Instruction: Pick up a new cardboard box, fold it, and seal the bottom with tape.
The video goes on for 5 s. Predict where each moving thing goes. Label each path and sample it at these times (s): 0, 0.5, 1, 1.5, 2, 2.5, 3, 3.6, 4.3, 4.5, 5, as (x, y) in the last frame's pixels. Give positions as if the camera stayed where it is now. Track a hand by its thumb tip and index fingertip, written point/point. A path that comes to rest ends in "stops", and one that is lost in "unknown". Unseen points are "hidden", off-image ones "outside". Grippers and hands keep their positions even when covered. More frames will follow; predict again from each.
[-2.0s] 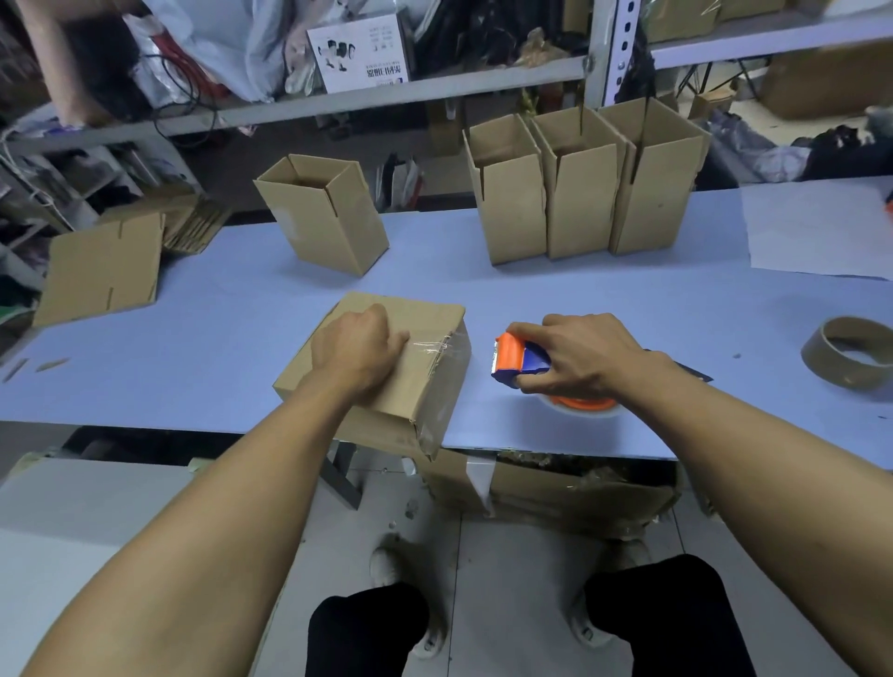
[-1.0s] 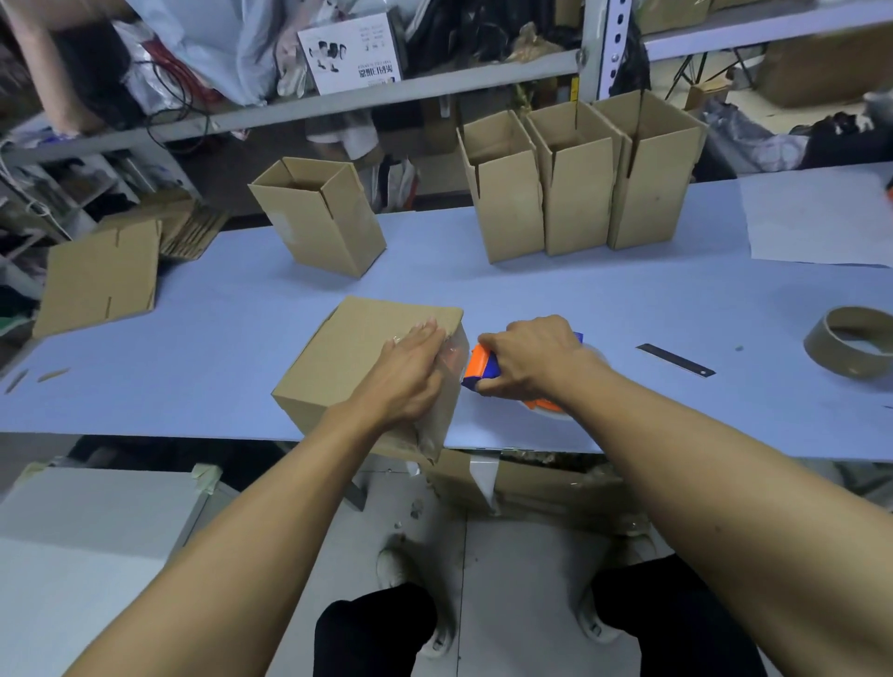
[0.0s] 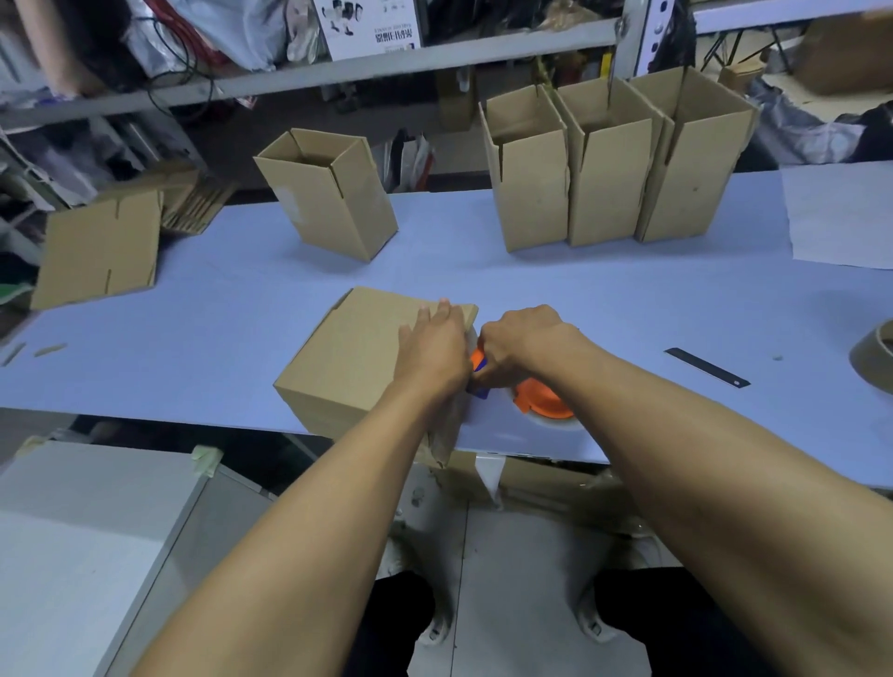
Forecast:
closed brown cardboard box: (377, 367) (377, 370) (379, 368) (381, 373) (372, 425) (372, 425) (372, 425) (372, 425) (372, 425) (363, 406) (356, 410)
orange and blue tape dispenser: (525, 381) (529, 389) (545, 385) (565, 381) (548, 350) (530, 338) (522, 330) (515, 357) (513, 417) (507, 413) (502, 412)
left hand: (459, 366)/(451, 322) (456, 361)/(454, 328) (455, 340)/(450, 319) (444, 353)/(454, 337) (445, 277)/(447, 283) (468, 276)/(478, 323) (460, 304)/(465, 311) (432, 308)/(437, 299) (411, 343)/(406, 327) (406, 351)/(403, 337) (431, 402)/(451, 376)
right hand: (474, 375)/(496, 363) (471, 383)/(504, 367) (494, 379)/(521, 367) (510, 362)/(529, 342) (501, 332)/(518, 265) (491, 324)/(505, 232) (485, 323)/(503, 231) (473, 342)/(484, 274) (465, 395)/(473, 342) (460, 394)/(468, 341) (451, 392)/(464, 344)

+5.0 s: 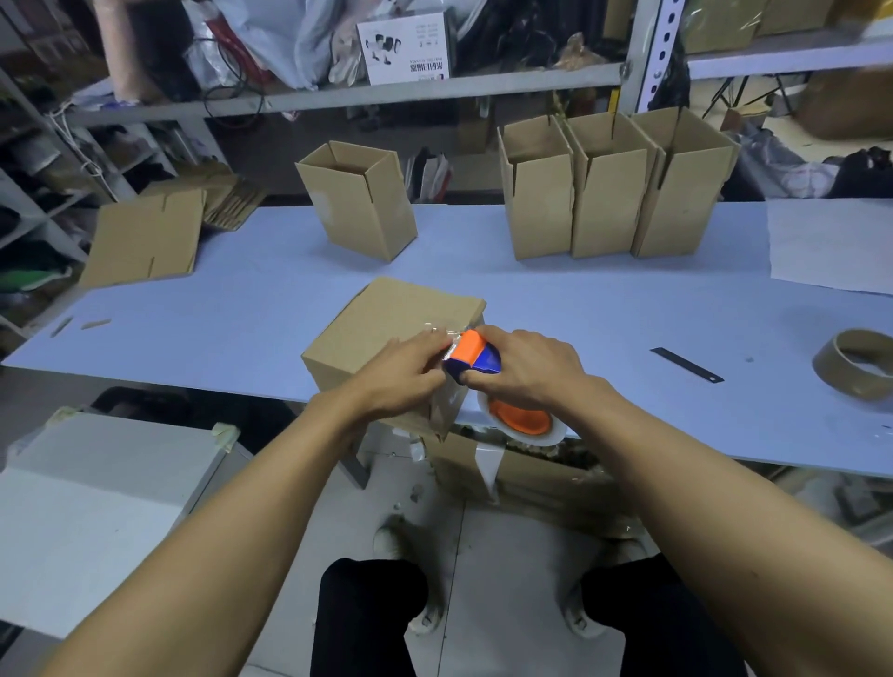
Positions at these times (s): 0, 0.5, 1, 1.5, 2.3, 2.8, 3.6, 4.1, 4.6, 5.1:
closed brown cardboard box: (396, 349) (398, 364) (398, 356) (395, 347) (416, 339) (406, 345) (403, 337) (404, 333) (402, 338) (396, 340)
orange and blue tape dispenser: (505, 384) (525, 390) (523, 398) (516, 397) (572, 336) (591, 364) stops
left hand: (445, 371)/(463, 353) (440, 384)/(446, 329) (431, 384)/(446, 329) (451, 349)/(441, 324) (427, 358)/(456, 321) (415, 366)/(430, 356) (418, 376)/(427, 361) (425, 371)/(424, 317) (406, 369)/(410, 333) (413, 372)/(419, 357)
right hand: (462, 365)/(475, 328) (482, 377)/(500, 346) (474, 387)/(500, 365) (461, 385)/(488, 370) (556, 336)/(559, 289) (483, 358)/(474, 324) (454, 370)/(448, 348) (463, 365)/(447, 326) (458, 368)/(451, 333) (437, 369)/(446, 373)

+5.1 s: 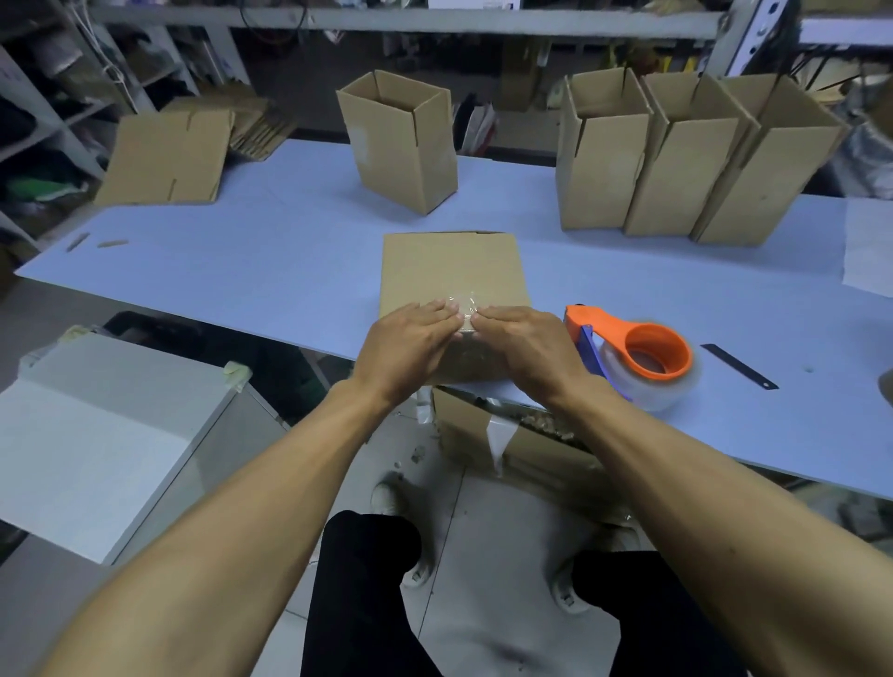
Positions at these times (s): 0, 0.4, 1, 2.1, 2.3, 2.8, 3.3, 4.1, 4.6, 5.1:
closed brown cardboard box: (453, 302) (453, 304) (440, 265) (467, 306) (464, 334) (464, 326) (463, 327) (464, 311) (473, 308) (471, 302)
left hand: (449, 338)/(456, 321) (435, 341)/(448, 319) (396, 273)/(397, 248) (417, 296)/(420, 296) (416, 319)/(422, 328) (485, 321)/(475, 303) (513, 367)/(498, 319) (433, 356)/(444, 328) (480, 339)/(471, 307) (477, 324)/(478, 308)
right hand: (478, 338)/(484, 343) (499, 335)/(484, 325) (541, 296)/(562, 252) (522, 297)/(537, 282) (514, 306)/(527, 297) (559, 328)/(532, 292) (547, 341)/(515, 296) (524, 338)/(510, 322) (496, 335)/(513, 291) (502, 333)/(492, 327)

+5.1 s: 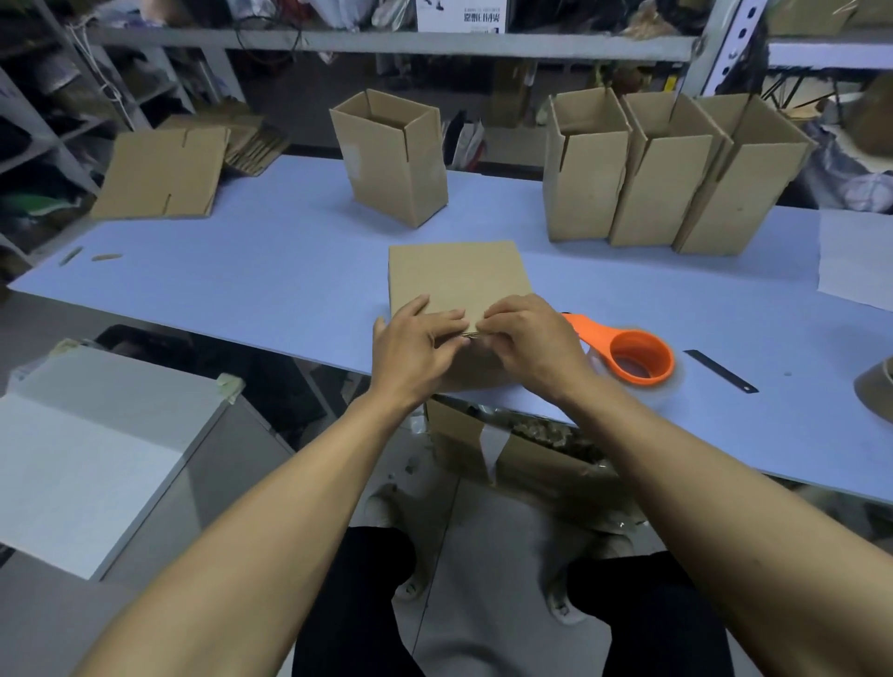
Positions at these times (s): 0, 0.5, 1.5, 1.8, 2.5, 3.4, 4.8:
closed brown cardboard box: (460, 310) (462, 310) (423, 325) (428, 330) (428, 330) (428, 330) (423, 319)
orange and blue tape dispenser: (622, 355) (622, 355) (587, 350) (563, 335) (566, 317) (557, 337) (578, 362)
left hand: (467, 332)/(467, 316) (464, 338)/(469, 325) (479, 322)/(461, 336) (468, 261)/(480, 286) (521, 263)/(521, 270) (483, 280)/(476, 297) (469, 288)/(438, 274)
right hand: (491, 340)/(481, 334) (508, 336)/(509, 342) (617, 321)/(597, 331) (593, 312)/(581, 325) (546, 299)/(563, 282) (523, 311)/(537, 264) (543, 340)/(553, 293)

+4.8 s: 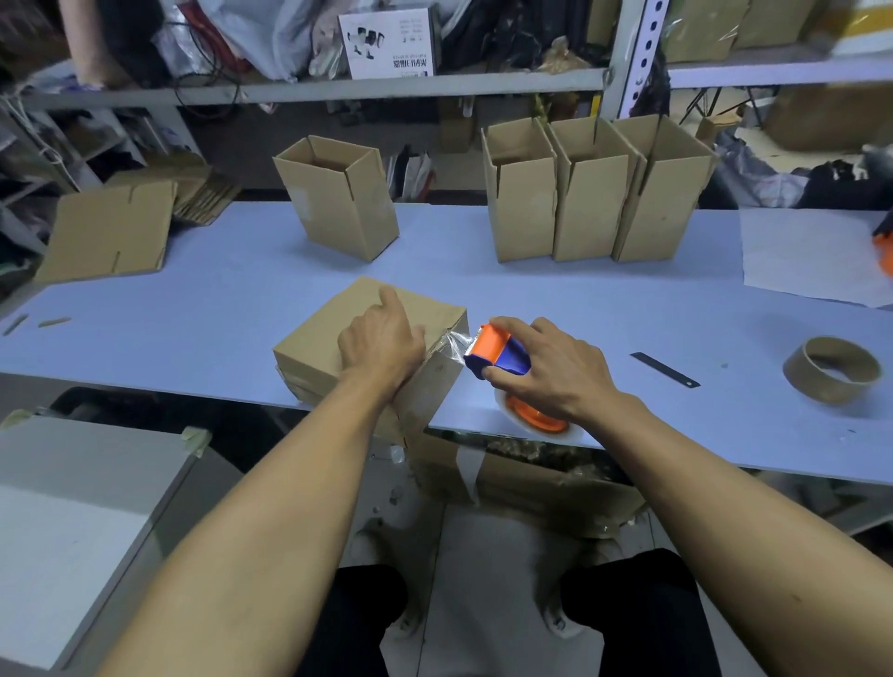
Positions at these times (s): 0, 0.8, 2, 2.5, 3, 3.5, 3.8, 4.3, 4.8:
orange and blue tape dispenser: (523, 380) (530, 377) (505, 384) (514, 387) (503, 392) (518, 364) (497, 344) (486, 336) (510, 379)
left hand: (417, 319)/(387, 308) (435, 359)/(429, 345) (449, 339)/(434, 326) (438, 338)/(429, 318) (436, 356)/(430, 310) (435, 330)/(425, 302) (438, 281)/(441, 314) (432, 314)/(435, 320) (390, 322)/(386, 341)
right hand: (488, 362)/(495, 316) (492, 356)/(504, 310) (449, 361)/(468, 336) (460, 369)/(485, 348) (445, 377)/(470, 376) (478, 353)/(490, 309) (467, 347)/(483, 296) (457, 334)/(471, 287) (464, 367)/(478, 329)

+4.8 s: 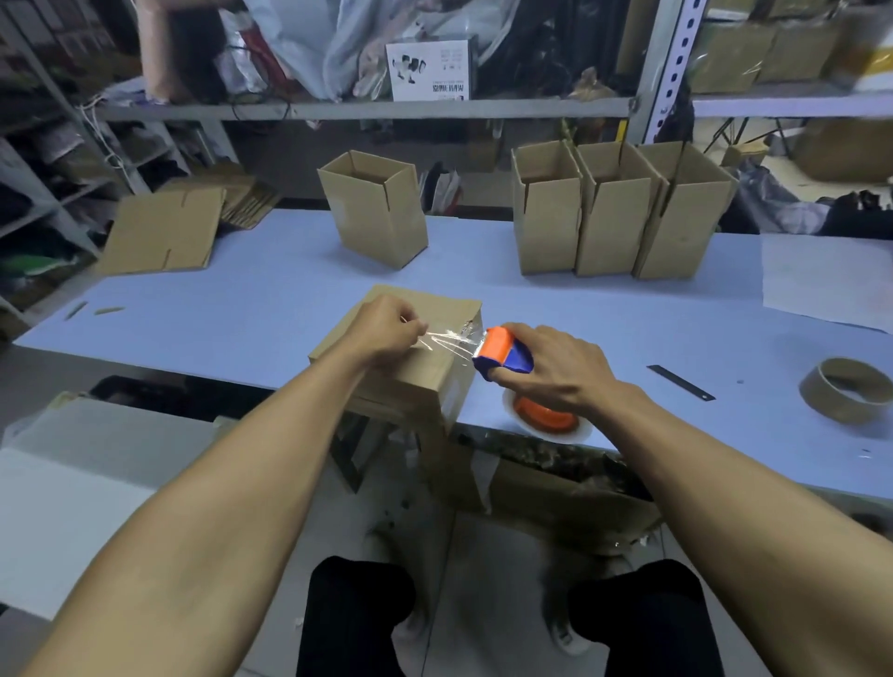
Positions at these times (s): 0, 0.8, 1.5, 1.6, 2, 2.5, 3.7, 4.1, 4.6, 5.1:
orange and blue tape dispenser: (532, 378) (529, 378) (526, 381) (533, 378) (534, 381) (534, 390) (508, 402) (544, 377) (560, 367) (564, 369)
left hand: (422, 320)/(418, 338) (426, 330)/(390, 322) (449, 384)/(458, 327) (443, 379)/(457, 320) (437, 378)/(458, 322) (434, 373)/(451, 328) (455, 372)/(456, 316) (435, 358)/(457, 312) (430, 375)/(418, 333) (422, 375)/(433, 336)
right hand: (490, 364)/(503, 332) (489, 365)/(504, 330) (484, 382)/(491, 320) (495, 385)/(496, 317) (504, 373)/(503, 312) (501, 383)/(507, 320) (458, 379)/(484, 386) (501, 359)/(524, 351) (536, 385)/(532, 341) (425, 372)/(431, 340)

